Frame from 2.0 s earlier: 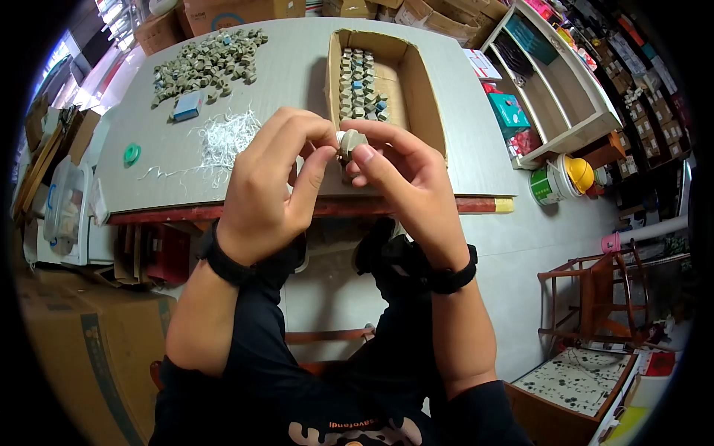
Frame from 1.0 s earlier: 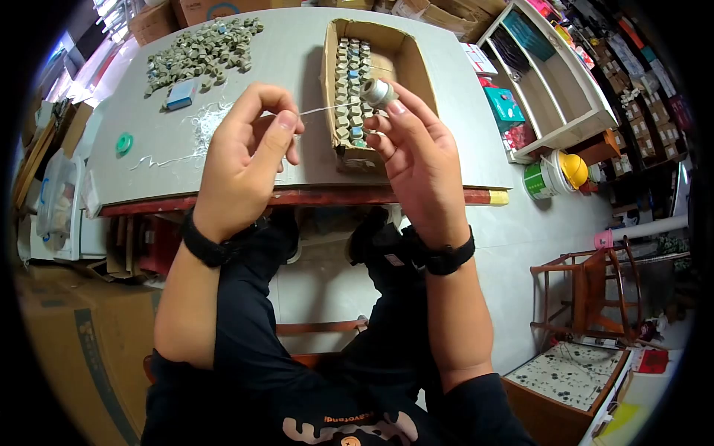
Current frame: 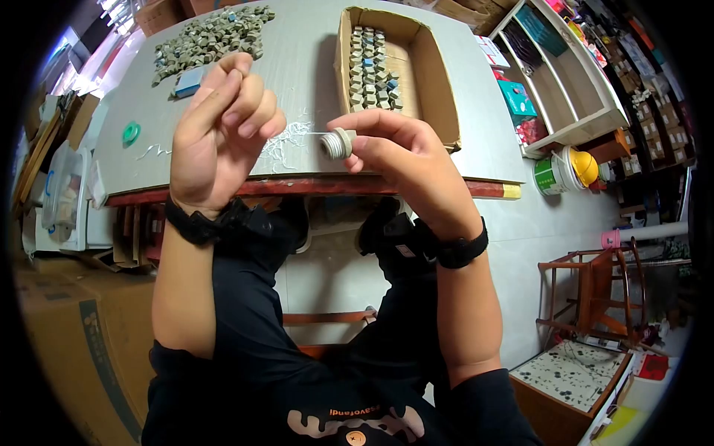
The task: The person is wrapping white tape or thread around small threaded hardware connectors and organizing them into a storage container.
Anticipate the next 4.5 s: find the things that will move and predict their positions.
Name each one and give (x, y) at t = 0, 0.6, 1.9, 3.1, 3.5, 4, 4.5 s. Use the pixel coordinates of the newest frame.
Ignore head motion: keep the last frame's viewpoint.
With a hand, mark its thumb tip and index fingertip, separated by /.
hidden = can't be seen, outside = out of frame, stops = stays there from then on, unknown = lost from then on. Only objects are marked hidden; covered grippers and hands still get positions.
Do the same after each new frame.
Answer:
grey threaded pipe plug: (338, 144) (350, 101) (373, 90) (333, 113) (342, 115) (337, 130) (358, 117)
white thread seal tape strand: (299, 134) (337, 120) (348, 119) (286, 118) (309, 105) (316, 133) (290, 100)
left hand: (232, 69)/(254, 59) (322, 125)/(316, 102) (326, 143)/(335, 137) (246, 97)/(270, 101) (322, 137)/(322, 101) (324, 131)/(324, 118) (287, 98)/(296, 108)
right hand: (357, 141)/(333, 131) (366, 108)/(356, 91) (392, 94)/(379, 80) (346, 113)/(336, 102) (362, 103)/(344, 103) (349, 115)/(338, 117) (379, 104)/(356, 101)

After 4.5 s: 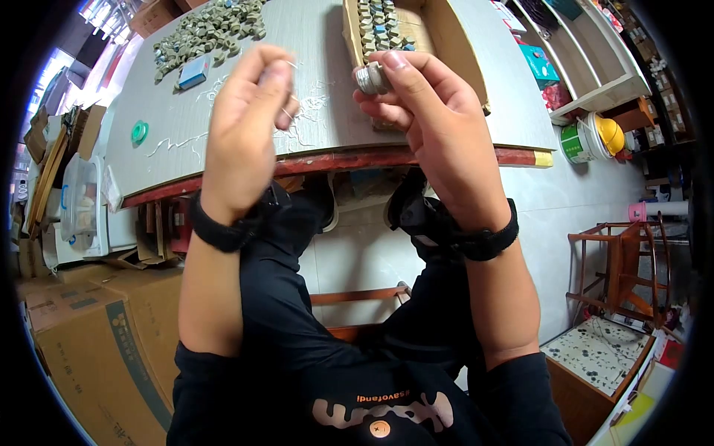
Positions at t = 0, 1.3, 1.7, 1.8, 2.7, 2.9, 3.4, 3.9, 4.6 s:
grey threaded pipe plug: (373, 78) (318, 101) (313, 93) (310, 95) (290, 95) (289, 95) (317, 73) (301, 83) (325, 73)
left hand: (286, 65)/(299, 75) (302, 102)/(306, 96) (293, 100)/(302, 85) (289, 103)/(298, 86) (284, 111)/(280, 100) (276, 107)/(274, 99) (258, 83)/(264, 81) (282, 100)/(284, 88) (239, 77)/(247, 74)
right hand: (396, 61)/(369, 61) (321, 81)/(321, 83) (323, 71)/(317, 79) (317, 76)/(314, 80) (297, 71)/(289, 81) (305, 69)/(288, 78) (335, 54)/(316, 48) (309, 67)/(312, 66) (343, 49)/(336, 62)

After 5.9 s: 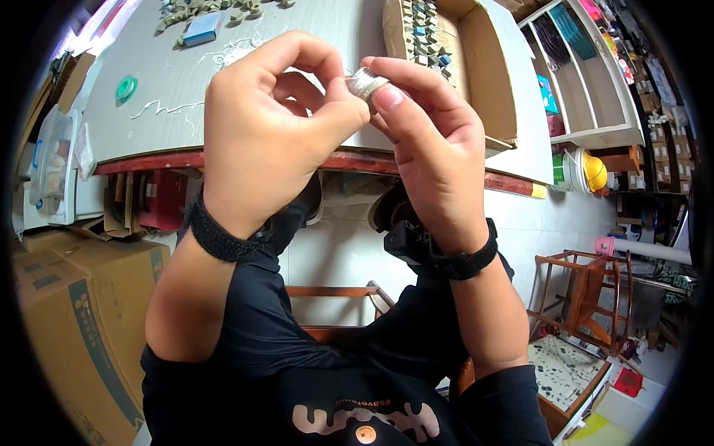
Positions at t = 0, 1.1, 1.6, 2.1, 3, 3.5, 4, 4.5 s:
grey threaded pipe plug: (368, 87) (400, 84) (408, 84) (414, 88) (381, 95) (374, 99) (385, 92) (407, 78)
white thread seal tape strand: (355, 80) (337, 47) (382, 71) (400, 100) (362, 90) (357, 91) (357, 94) (381, 95)
left hand: (341, 90)/(341, 79) (270, 11)/(285, 38) (297, 40)/(310, 49) (376, 111)/(381, 104) (356, 95)/(360, 77) (348, 89)/(348, 78) (346, 88)/(345, 90) (354, 97)/(350, 104)
right hand: (385, 94)/(376, 62) (433, 71)/(404, 65) (442, 72)/(411, 68) (450, 80)/(415, 69) (399, 80)/(382, 89) (392, 81)/(373, 91) (415, 80)/(381, 74) (435, 67)/(409, 64)

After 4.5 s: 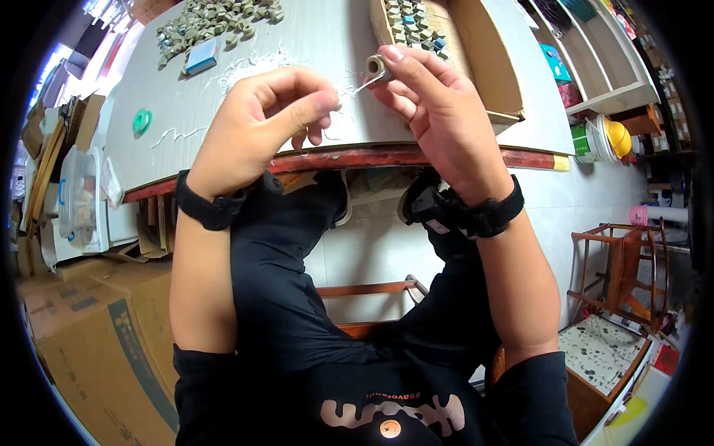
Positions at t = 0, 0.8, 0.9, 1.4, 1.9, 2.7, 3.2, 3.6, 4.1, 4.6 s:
grey threaded pipe plug: (379, 68) (419, 53) (423, 54) (460, 60) (405, 84) (397, 116) (412, 112) (406, 107) (432, 99) (412, 83)
white thread seal tape strand: (357, 89) (350, 44) (348, 44) (240, 79) (298, 59) hidden hidden hidden hidden hidden
left hand: (331, 97)/(331, 104) (254, 55)/(268, 61) (238, 57)/(252, 58) (177, 76)/(184, 79) (295, 71)/(298, 45) (373, 114)/(378, 106) (384, 120)/(392, 97) (395, 112)/(396, 99) (390, 97)/(393, 97) (404, 92)/(408, 51)
right hand: (400, 52)/(382, 55) (440, 40)/(421, 36) (445, 43)/(428, 35) (480, 46)/(464, 50) (418, 51)/(399, 76) (392, 80)/(422, 103) (413, 74)/(433, 106) (419, 79)/(433, 107) (458, 67)/(452, 99) (440, 105)/(449, 67)

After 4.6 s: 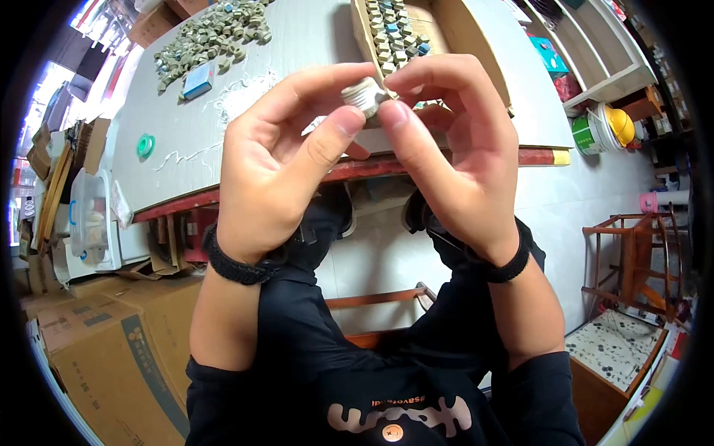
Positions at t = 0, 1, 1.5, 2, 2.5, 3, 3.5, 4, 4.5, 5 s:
grey threaded pipe plug: (364, 97) (344, 107) (341, 110) (348, 122) (343, 128) (350, 132) (354, 139) (367, 135) (400, 122) (441, 123)
left hand: (352, 108)/(361, 65) (348, 126)/(349, 75) (346, 133)/(344, 83) (356, 149)/(358, 98) (356, 155)/(354, 102) (361, 157)/(361, 105) (365, 167)/(364, 116) (381, 163)/(383, 112) (414, 157)/(410, 99) (445, 156)/(450, 98)
right hand: (394, 114)/(399, 74) (380, 131)/(374, 98) (378, 136)/(370, 100) (393, 142)/(372, 117) (393, 154)/(368, 126) (398, 150)/(379, 124) (396, 157)/(381, 131) (402, 154)/(393, 124) (424, 148)/(425, 119) (469, 142)/(470, 111)

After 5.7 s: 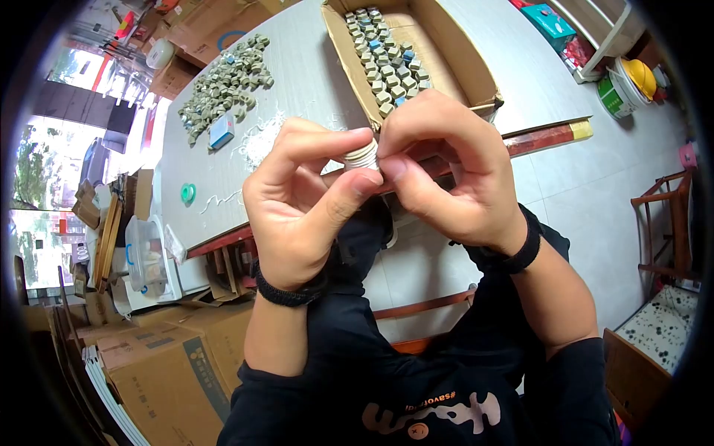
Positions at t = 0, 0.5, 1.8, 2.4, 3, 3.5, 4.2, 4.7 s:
grey threaded pipe plug: (360, 157) (358, 158) (364, 159) (360, 159) (359, 160) (379, 148) (378, 168) (362, 157)
white thread seal tape strand: hidden hidden hidden hidden hidden hidden (347, 162) (313, 141)
left hand: (377, 185)/(359, 133) (378, 187)/(357, 131) (380, 186)/(364, 133) (378, 185)/(363, 133) (386, 191)/(334, 126) (343, 169)/(344, 152) (327, 156)/(324, 150) (289, 143)/(294, 134)
right hand: (395, 169)/(379, 144) (395, 169)/(380, 147) (400, 168)/(383, 140) (401, 169)/(381, 145) (378, 147)/(351, 132) (393, 118)/(366, 138) (375, 139)/(351, 156) (374, 159)/(353, 134)

